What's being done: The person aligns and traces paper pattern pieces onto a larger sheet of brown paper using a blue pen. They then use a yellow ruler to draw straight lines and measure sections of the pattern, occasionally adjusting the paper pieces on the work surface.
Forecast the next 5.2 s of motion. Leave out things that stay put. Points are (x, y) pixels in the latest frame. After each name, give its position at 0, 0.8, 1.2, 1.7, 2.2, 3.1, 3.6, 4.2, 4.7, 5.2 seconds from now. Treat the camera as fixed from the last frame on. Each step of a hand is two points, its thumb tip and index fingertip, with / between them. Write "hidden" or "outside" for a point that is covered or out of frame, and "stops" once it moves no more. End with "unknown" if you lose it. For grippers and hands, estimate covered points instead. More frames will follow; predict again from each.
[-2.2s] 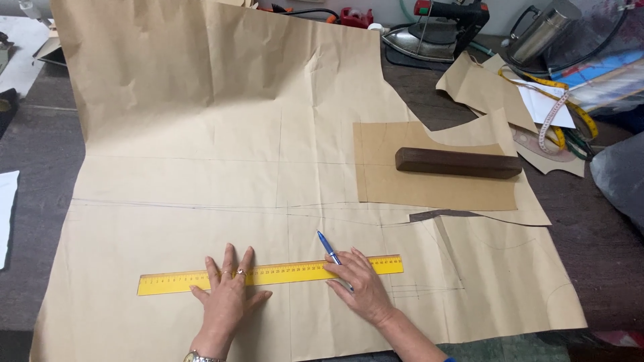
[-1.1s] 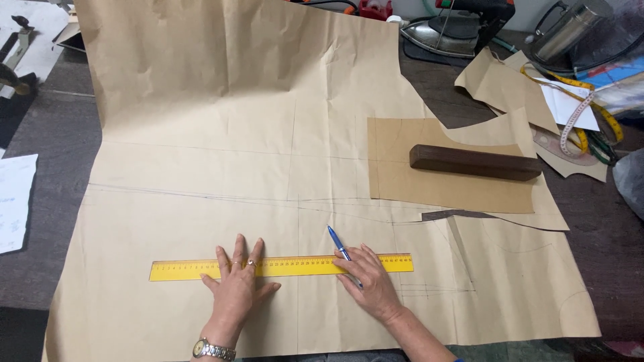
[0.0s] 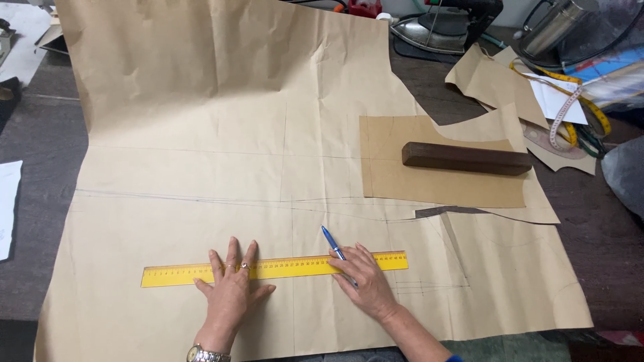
yellow ruler: (276, 268) (271, 269) (270, 269) (268, 269) (269, 270) (272, 269) (271, 270) (275, 268) (332, 278) (332, 278)
blue pen: (340, 255) (339, 254) (339, 254) (339, 254) (338, 253) (339, 252) (369, 267) (456, 252) (613, 174) (588, 183)
left hand: (272, 287)/(253, 242) (271, 288)/(253, 244) (271, 286)/(252, 243) (270, 286)/(252, 243) (271, 287)/(250, 242) (273, 286)/(252, 243) (258, 282)/(255, 259) (279, 265)/(276, 243) (414, 190)/(412, 172) (492, 207)/(497, 203)
right hand: (333, 276)/(328, 261) (333, 273)/(329, 261) (334, 274)/(330, 261) (334, 274)/(330, 262) (333, 273)/(329, 261) (332, 273)/(328, 258) (360, 287)/(349, 271) (447, 263)/(448, 236) (643, 172)/(606, 164) (587, 176)/(578, 182)

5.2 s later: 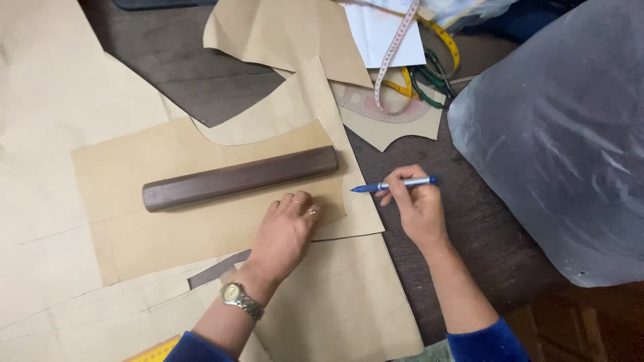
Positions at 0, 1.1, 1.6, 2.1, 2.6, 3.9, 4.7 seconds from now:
blue pen: (394, 184) (385, 175) (386, 188) (385, 184) (388, 168) (341, 100) (320, 125)
left hand: (309, 225)/(316, 218) (318, 238)/(334, 210) (339, 225)/(322, 196) (339, 219)/(323, 209) (321, 221)/(320, 212) (199, 154)/(188, 130) (196, 151)/(182, 126)
right hand: (391, 176)/(387, 182) (382, 174)/(376, 173) (389, 196)/(378, 183) (392, 193)/(380, 179) (386, 177)/(379, 163) (336, 105)/(324, 91) (314, 129)/(306, 126)

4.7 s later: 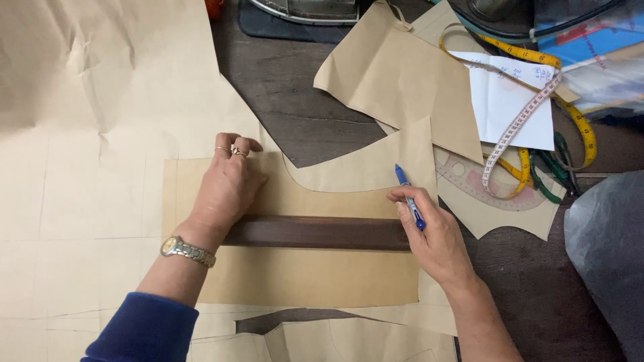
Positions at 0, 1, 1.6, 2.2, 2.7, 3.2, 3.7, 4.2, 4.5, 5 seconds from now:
yellow ruler: hidden outside outside outside (124, 322) (167, 302) (169, 301) (165, 324) (161, 327) (175, 318)
blue pen: (410, 198) (364, 241) outside outside (232, 131) (191, 132) (199, 132) (204, 131) (202, 132) (198, 131)
left hand: (264, 180)/(257, 154) (163, 346)/(156, 333) outside outside (125, 319)/(110, 293) (180, 299)/(160, 275) (184, 294)/(167, 273) (169, 320)/(167, 277) (173, 314)/(167, 280) (177, 317)/(173, 284)
right hand: (402, 201)/(392, 192) (356, 249)/(346, 236) outside outside (225, 125)/(227, 113) (177, 139)/(184, 136) (188, 144)/(184, 133) (188, 142)/(192, 132) (185, 141)/(190, 132) (186, 138)/(183, 129)

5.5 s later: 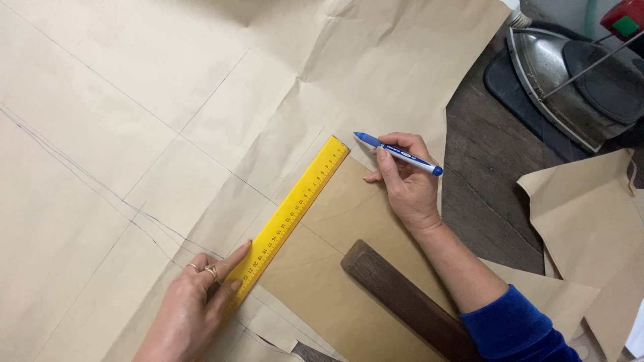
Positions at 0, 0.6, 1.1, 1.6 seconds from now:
yellow ruler: (233, 286) (230, 292) (221, 305) (222, 306)
blue pen: (397, 154) (374, 156) stops
left hand: (233, 281)/(247, 246) (234, 282)/(246, 245) (245, 296)/(236, 274) (246, 295)/(243, 277)
right hand: (377, 151)/(380, 141) (356, 162)/(347, 153) (360, 159)/(347, 154) (360, 158)/(349, 155)

